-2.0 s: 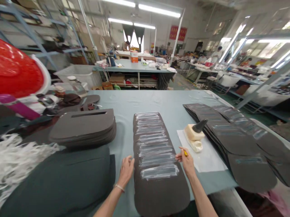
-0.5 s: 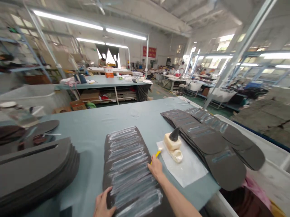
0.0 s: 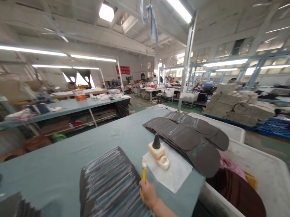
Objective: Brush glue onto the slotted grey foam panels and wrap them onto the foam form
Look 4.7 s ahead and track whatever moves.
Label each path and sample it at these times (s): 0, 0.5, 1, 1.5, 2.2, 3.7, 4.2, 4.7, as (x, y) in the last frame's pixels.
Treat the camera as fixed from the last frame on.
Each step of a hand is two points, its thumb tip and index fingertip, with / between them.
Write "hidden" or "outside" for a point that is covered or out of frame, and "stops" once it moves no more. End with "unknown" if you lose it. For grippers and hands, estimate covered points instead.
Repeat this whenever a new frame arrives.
yellow glue brush: (144, 172) (192, 169) (207, 130) (174, 103) (167, 110) (124, 145) (119, 144) (167, 110)
long fanned stack of glued grey foam panels: (121, 204) (170, 198) (198, 158) (174, 119) (165, 123) (160, 121) stops
short fanned stack of glued grey foam panels: (103, 168) (103, 168) (103, 168) (103, 168) (103, 168) (111, 180) (106, 176) (152, 141)
right hand: (144, 191)/(140, 187) (190, 186)/(186, 182) (204, 140)/(203, 139) (174, 110)/(173, 109) (167, 114)/(166, 114) (121, 155)/(120, 153) (121, 155)/(117, 153) (165, 119)/(165, 117)

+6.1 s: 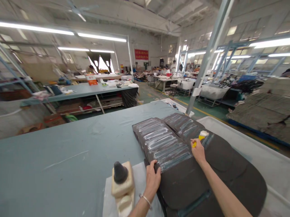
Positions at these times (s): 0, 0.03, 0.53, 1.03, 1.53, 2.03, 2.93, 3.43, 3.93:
yellow glue brush: (200, 138) (200, 139) (148, 175) hidden hidden hidden hidden hidden hidden
left hand: (158, 168)/(157, 162) (158, 167)/(156, 162) (136, 184)/(136, 170) unknown
right hand: (191, 142)/(192, 142) (190, 142)/(192, 143) (153, 189)/(154, 189) unknown

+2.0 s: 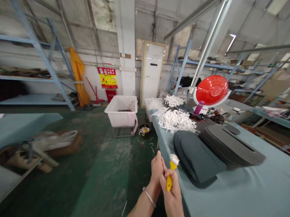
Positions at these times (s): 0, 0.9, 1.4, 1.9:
white cloth piece: (159, 112) (159, 112) (161, 110) (152, 107)
left hand: (159, 152)/(162, 164) (150, 112)/(148, 111) (161, 112)/(159, 110) (154, 107)/(153, 108)

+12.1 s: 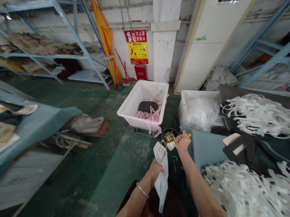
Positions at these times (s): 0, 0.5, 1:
yellow glue brush: (178, 142) (172, 143) (172, 144)

